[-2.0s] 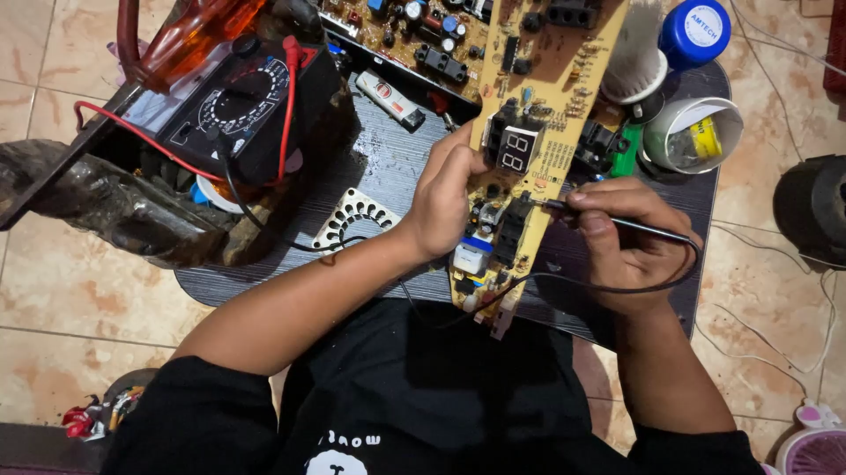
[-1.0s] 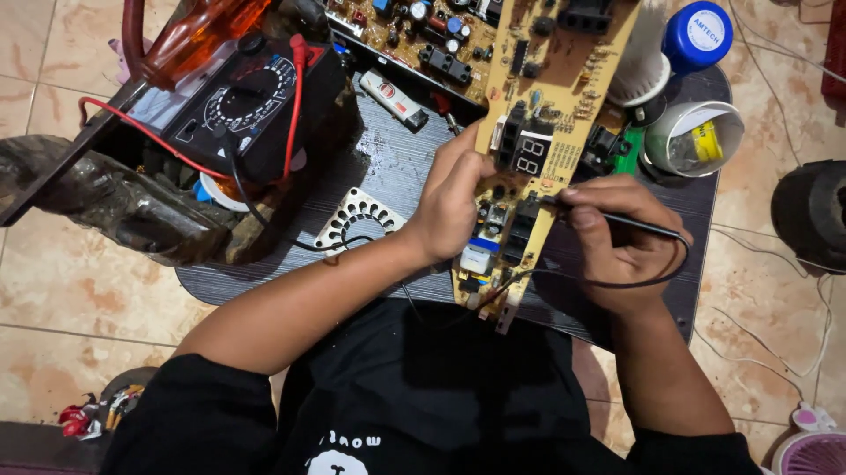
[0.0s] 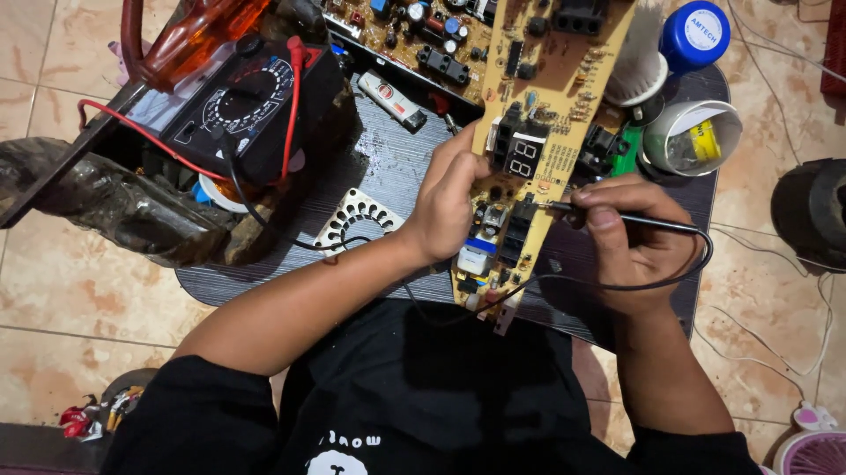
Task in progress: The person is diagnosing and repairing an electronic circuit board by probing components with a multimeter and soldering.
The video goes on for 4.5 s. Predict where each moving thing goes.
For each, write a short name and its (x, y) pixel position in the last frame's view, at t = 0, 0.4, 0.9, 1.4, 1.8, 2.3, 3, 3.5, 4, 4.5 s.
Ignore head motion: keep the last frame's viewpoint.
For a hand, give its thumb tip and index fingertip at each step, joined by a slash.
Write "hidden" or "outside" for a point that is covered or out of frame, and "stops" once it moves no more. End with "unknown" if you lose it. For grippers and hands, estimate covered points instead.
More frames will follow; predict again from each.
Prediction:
long yellow circuit board with digit display: (533, 129) (540, 131) (545, 126) (544, 119) (552, 117) (558, 118) (556, 119) (555, 118) (551, 115) (546, 117)
black multimeter probe: (624, 218) (618, 215) (608, 199) (612, 198) (621, 190) (632, 200) (617, 190) (612, 181) (613, 211) (575, 218)
left hand: (474, 157)/(499, 153) (481, 159)/(511, 121) (508, 169)/(540, 141) (518, 175)/(536, 142) (525, 178)/(542, 145) (527, 178)/(547, 142) (527, 184)/(546, 143) (525, 188)/(545, 146) (506, 184)/(524, 141) (507, 186)/(530, 147)
right hand: (599, 201)/(587, 203) (588, 200)/(574, 203) (575, 183)/(569, 188) (579, 180)/(571, 183) (608, 170)/(589, 176) (595, 182)/(593, 191) (588, 174)/(580, 185) (594, 164)/(577, 175) (572, 193)/(572, 197) (543, 194)/(543, 199)

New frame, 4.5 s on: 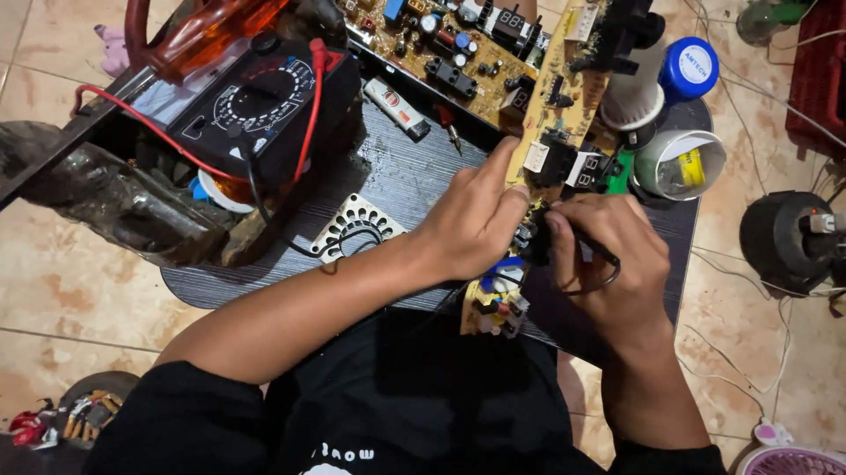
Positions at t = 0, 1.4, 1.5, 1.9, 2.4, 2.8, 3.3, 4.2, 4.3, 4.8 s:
long yellow circuit board with digit display: (556, 136) (556, 135) (556, 135) (555, 123) (554, 122) (556, 124) (551, 127) (512, 92) (506, 100) (545, 96)
black multimeter probe: (583, 236) (661, 210) (652, 223) (608, 245) (580, 240) (555, 234) (548, 234) (616, 242) (591, 246) (639, 240)
left hand: (515, 201)/(538, 164) (527, 187)/(515, 131) (529, 188)/(514, 133) (527, 169)/(523, 142) (523, 170)/(525, 144) (522, 172)/(523, 134) (514, 167)/(520, 129) (441, 99)/(544, 97) (447, 96)/(534, 143) (459, 104)/(516, 107)
right hand: (553, 211)/(552, 216) (653, 190)/(635, 195) (625, 199)/(609, 200) (577, 221)/(571, 201) (551, 215)/(540, 201) (551, 208)/(544, 208) (566, 209)/(553, 224) (550, 244)/(574, 214) (556, 263)/(567, 232) (580, 225)/(603, 208)

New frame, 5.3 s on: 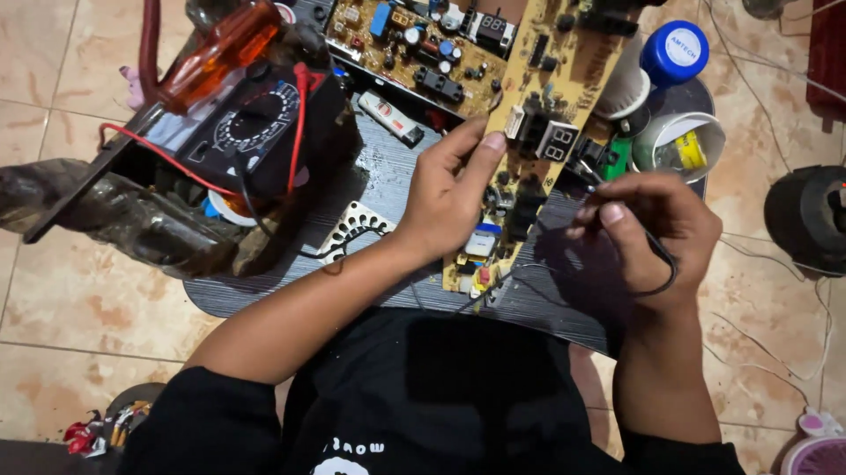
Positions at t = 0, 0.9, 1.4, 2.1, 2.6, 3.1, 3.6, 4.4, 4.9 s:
long yellow circuit board with digit display: (545, 119) (552, 114) (545, 113) (544, 112) (544, 114) (500, 88) (533, 120) (529, 130) (526, 131)
black multimeter probe: (627, 218) (609, 203) (580, 177) (580, 175) (601, 187) (648, 211) (624, 194) (579, 185) (592, 190)
left hand: (498, 142)/(517, 118) (512, 178)/(517, 113) (508, 176)/(510, 109) (509, 175)/(515, 112) (482, 139)/(502, 118) (459, 110)/(502, 137) (532, 165)/(529, 146) (482, 139)/(491, 184) (482, 139)/(490, 187)
right hand: (606, 201)/(604, 193) (580, 182)/(569, 183) (554, 165)/(536, 172) (554, 164)/(537, 170) (573, 171)/(557, 174) (625, 196)/(605, 190) (619, 183)/(592, 190) (581, 176)/(564, 181) (598, 181)/(575, 190)

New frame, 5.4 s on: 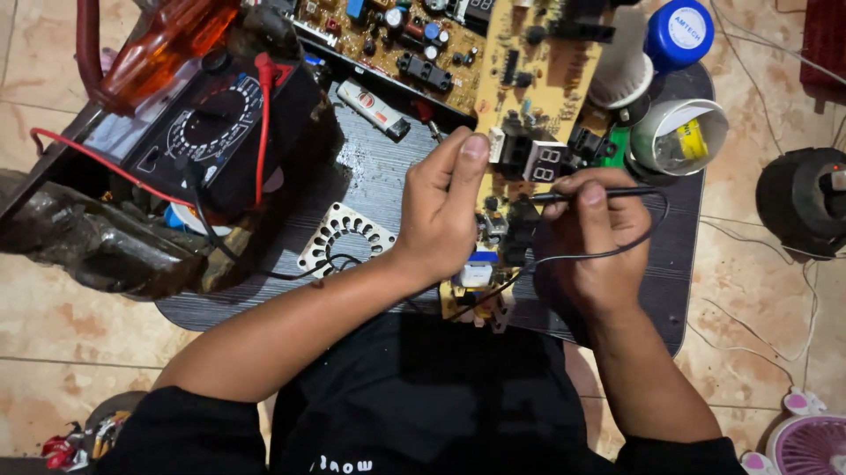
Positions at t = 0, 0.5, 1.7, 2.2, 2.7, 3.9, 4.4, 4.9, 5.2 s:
long yellow circuit board with digit display: (527, 132) (547, 140) (548, 155) (539, 146) (525, 136) (550, 136) stops
black multimeter probe: (592, 194) (619, 213) (623, 226) (613, 231) (622, 221) (611, 223) (599, 220) (602, 234) (590, 245)
left hand: (474, 140)/(481, 194) (491, 134)/(521, 178) (486, 150)/(493, 203) (473, 145)/(480, 197) (464, 140)/(475, 195) (503, 153)/(498, 205) (497, 154)/(496, 205) stops
right hand: (598, 185)/(570, 194) (613, 198)/(582, 210) (596, 209)/(575, 225) (590, 213)/(569, 225) (614, 208)/(585, 215) (580, 202)/(572, 214) (576, 201)/(560, 214) (575, 213)/(558, 222) (554, 228)/(541, 226)

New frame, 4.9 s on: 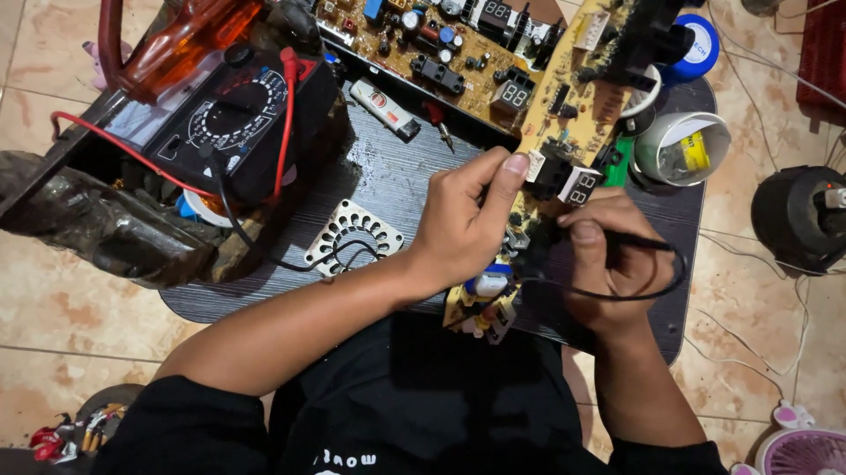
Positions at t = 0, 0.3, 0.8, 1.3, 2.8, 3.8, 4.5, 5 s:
black multimeter probe: (612, 237) (601, 248) (595, 244) (581, 246) (577, 244) stops
right hand: (587, 216)/(569, 225) (567, 230)/(552, 228) (561, 225)/(548, 230) (544, 225)/(534, 226) (544, 223)/(537, 227) stops

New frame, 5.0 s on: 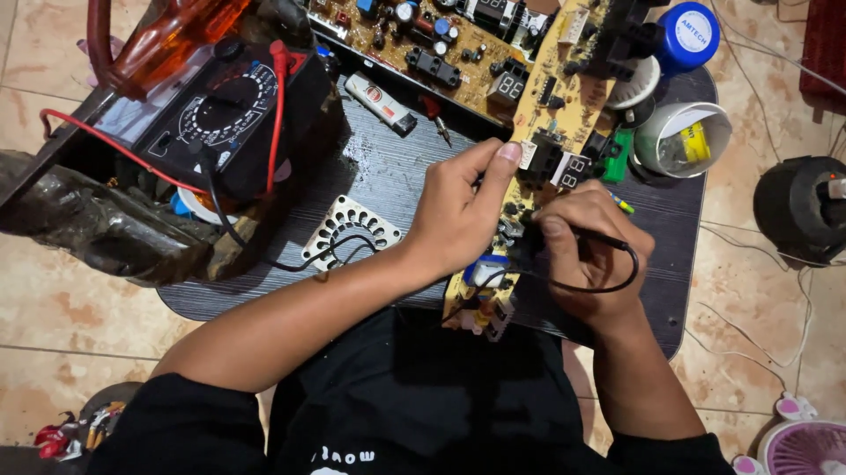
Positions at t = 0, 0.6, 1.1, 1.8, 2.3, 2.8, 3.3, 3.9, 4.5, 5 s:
long yellow circuit board with digit display: (555, 133) (555, 134) (552, 132) (555, 131) (560, 134) (564, 135) (510, 93) (519, 42) (544, 21) outside
black multimeter probe: (580, 232) (584, 234) (580, 231) (576, 231) (584, 228) (587, 232) (739, 240) (657, 213) (629, 226) (630, 253)
left hand: (512, 147)/(505, 201) (509, 146)/(506, 201) (508, 147)/(505, 202) (508, 145)/(503, 202) (513, 145)/(508, 201) (515, 144)/(510, 200) (459, 97)/(499, 84) (483, 25)/outside (481, 4)/(635, 36) outside
right hand: (548, 214)/(538, 219) (559, 213)/(542, 218) (549, 212)/(539, 217) (544, 213)/(537, 214) (549, 209)/(541, 217) (553, 213)/(543, 222) (747, 236)/(731, 205) (574, 229)/(629, 173) (582, 211)/(598, 177) (600, 238)/(600, 222)

